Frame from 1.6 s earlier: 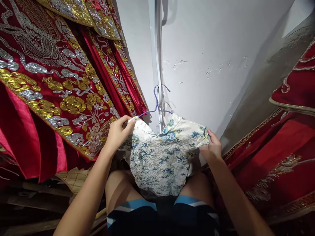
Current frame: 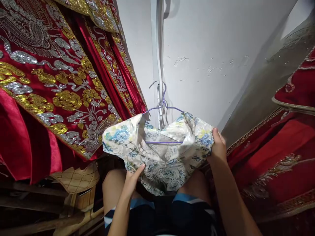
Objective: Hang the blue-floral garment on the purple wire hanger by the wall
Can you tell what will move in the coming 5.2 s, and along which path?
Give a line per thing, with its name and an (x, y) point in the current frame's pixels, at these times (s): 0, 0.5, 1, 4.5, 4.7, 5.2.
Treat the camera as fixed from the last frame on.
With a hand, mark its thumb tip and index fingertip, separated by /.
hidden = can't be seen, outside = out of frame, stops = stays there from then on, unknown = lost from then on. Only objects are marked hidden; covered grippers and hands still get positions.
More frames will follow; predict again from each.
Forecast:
blue-floral garment: (158, 152) (153, 151) (159, 148) (188, 204) (180, 184) (154, 159)
left hand: (143, 164)/(140, 158) (145, 168)/(141, 159) (153, 172)/(146, 167) (159, 207)/(154, 207) (143, 184)/(142, 186) (120, 149)/(122, 148)
right hand: (214, 127)/(207, 128) (165, 166)/(164, 173) (166, 169)/(166, 178) (213, 211)/(208, 212) (197, 162)/(194, 164) (178, 135)/(179, 137)

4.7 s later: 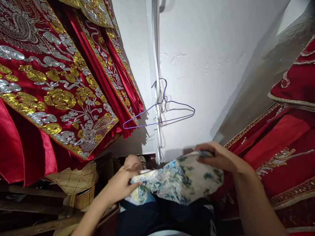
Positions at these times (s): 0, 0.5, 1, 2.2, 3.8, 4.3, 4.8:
blue-floral garment: (178, 180) (152, 157) (159, 156) (167, 150) (153, 160) (149, 152) (158, 143)
purple wire hanger: (161, 111) (161, 111) (167, 118) (165, 116) hidden (158, 116) (158, 116)
left hand: (142, 182)/(140, 184) (117, 148)/(120, 147) (129, 124)/(132, 113) (143, 117)/(140, 122) unknown
right hand: (195, 159)/(192, 160) (176, 133)/(177, 135) (187, 141)/(189, 142) (216, 121)/(204, 122) (175, 170)/(173, 177) (164, 170)/(164, 178) (161, 175)/(165, 183)

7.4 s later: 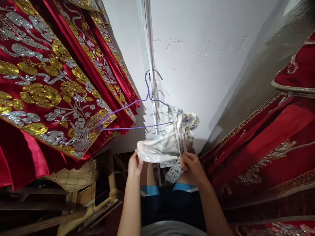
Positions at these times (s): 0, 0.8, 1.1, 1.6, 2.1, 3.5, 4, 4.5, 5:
blue-floral garment: (172, 143) (170, 181) (175, 200) (162, 158) (156, 147) (165, 144) (164, 134) (113, 192) (158, 138)
purple wire hanger: (147, 111) (147, 111) (147, 111) (147, 111) (152, 111) (152, 110) (128, 104) (115, 156) (166, 100)
right hand: (179, 156)/(183, 163) (165, 167)/(168, 173) (174, 167)/(178, 170) (182, 132)/(189, 133) (179, 121)/(184, 125) unknown

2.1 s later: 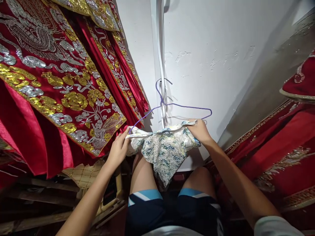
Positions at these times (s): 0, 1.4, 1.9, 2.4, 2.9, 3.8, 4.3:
blue-floral garment: (165, 149) (174, 147) (174, 137) (128, 187) (168, 141) (157, 142) (160, 139)
purple wire hanger: (165, 115) (164, 115) (145, 110) (136, 153) (176, 105) (169, 115) (169, 115)
left hand: (130, 137)/(133, 133) (144, 124)/(142, 122) (141, 117)/(139, 120) (148, 119)/(154, 135) unknown

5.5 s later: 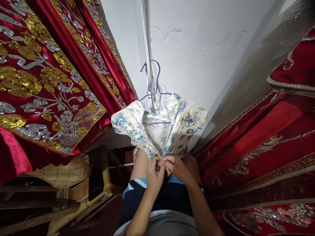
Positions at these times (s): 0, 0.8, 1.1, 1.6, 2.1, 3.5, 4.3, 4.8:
blue-floral garment: (158, 130) (151, 133) (156, 137) (160, 134) (151, 136) (176, 171) (153, 146) (152, 154)
left hand: (161, 162)/(161, 163) (163, 162)/(163, 164) (151, 123)/(152, 115) (157, 111)/(157, 113) (91, 133)/(95, 130) (146, 175)/(141, 181) (114, 135)/(119, 126) (132, 112)/(132, 102)
right hand: (162, 163)/(158, 167) (162, 109)/(156, 114) (165, 113)/(161, 120) (161, 122)/(158, 127) (160, 154)/(158, 161) (197, 157)/(192, 152) (178, 128)/(181, 128) (172, 134)/(175, 136)

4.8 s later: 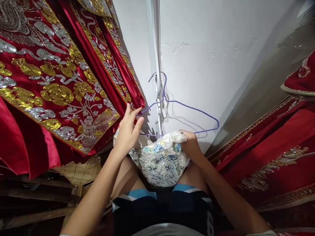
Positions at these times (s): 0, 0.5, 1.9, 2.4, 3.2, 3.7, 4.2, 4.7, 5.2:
blue-floral garment: (160, 159) (163, 156) (171, 143) (173, 143) hidden hidden (152, 156) (147, 149) (152, 147)
purple wire hanger: (168, 116) (169, 117) (162, 110) (167, 104) hidden hidden (157, 114) stops
left hand: (142, 117)/(142, 108) (145, 113)/(144, 119) (136, 114)/(137, 109) (151, 100)/(149, 104) unknown
right hand: (180, 139)/(183, 142) (178, 141)/(184, 144) (214, 121)/(201, 124) (221, 126)/(213, 125) (244, 165)/(225, 169) (220, 165)/(200, 171) (178, 170)/(178, 182) (160, 171)/(164, 181) (173, 171)/(175, 176)

